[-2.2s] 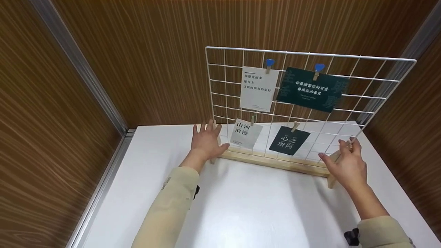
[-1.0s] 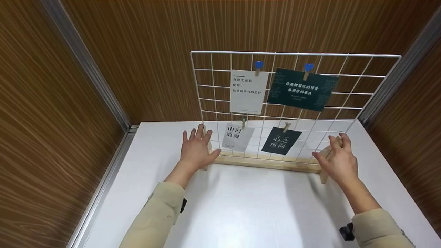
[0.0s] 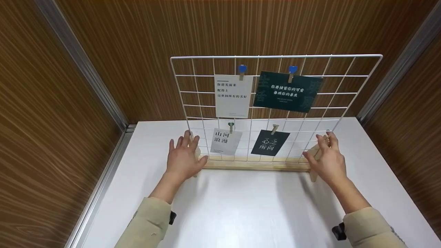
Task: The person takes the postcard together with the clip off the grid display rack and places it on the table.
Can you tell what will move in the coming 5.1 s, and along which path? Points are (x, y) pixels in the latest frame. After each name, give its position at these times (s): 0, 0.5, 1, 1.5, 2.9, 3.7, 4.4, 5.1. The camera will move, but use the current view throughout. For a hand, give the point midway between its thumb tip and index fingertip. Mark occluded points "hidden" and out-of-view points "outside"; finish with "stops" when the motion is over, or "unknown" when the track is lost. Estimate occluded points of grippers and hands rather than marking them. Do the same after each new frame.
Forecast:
left hand: (206, 145) (206, 145) (206, 145) (206, 145) (204, 137) (218, 101) (224, 101) (222, 100)
right hand: (314, 142) (314, 142) (314, 142) (315, 142) (315, 143) (320, 140) (331, 131) (318, 117)

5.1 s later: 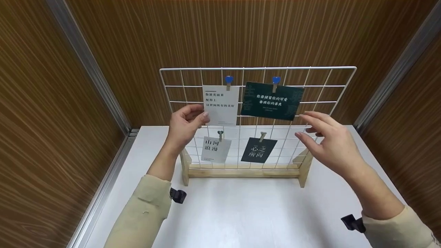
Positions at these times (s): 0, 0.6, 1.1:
left hand: (210, 109) (215, 111) (219, 115)
right hand: (301, 125) (288, 111) (267, 103)

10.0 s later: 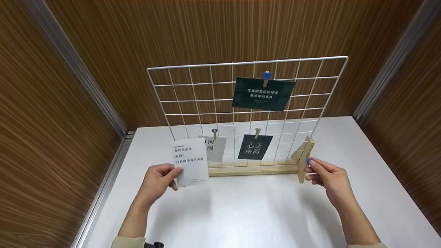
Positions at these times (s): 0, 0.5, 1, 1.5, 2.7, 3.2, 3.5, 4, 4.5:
white postcard with three lines of text: (191, 162) (185, 177) (179, 186) (176, 189) (164, 193) (161, 195) stops
wooden clip with blue heart: (308, 163) (310, 170) (313, 176) (316, 177) (319, 181) (319, 181) (318, 182) (317, 184) (316, 186)
left hand: (187, 169) (182, 182) (176, 190) (173, 194) (161, 196) (158, 197) stops
right hand: (310, 160) (313, 166) (316, 170) (320, 173) (324, 176) (323, 177) (322, 179) (319, 181) (319, 183)

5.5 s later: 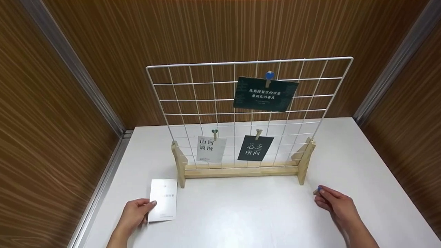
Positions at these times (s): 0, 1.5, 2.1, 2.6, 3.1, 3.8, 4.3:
left hand: (159, 201) (156, 197) (153, 195) (152, 189) (162, 178) (191, 153) (217, 129)
right hand: (321, 187) (324, 187) (324, 187) (325, 186) (327, 185) (331, 180) (339, 157)

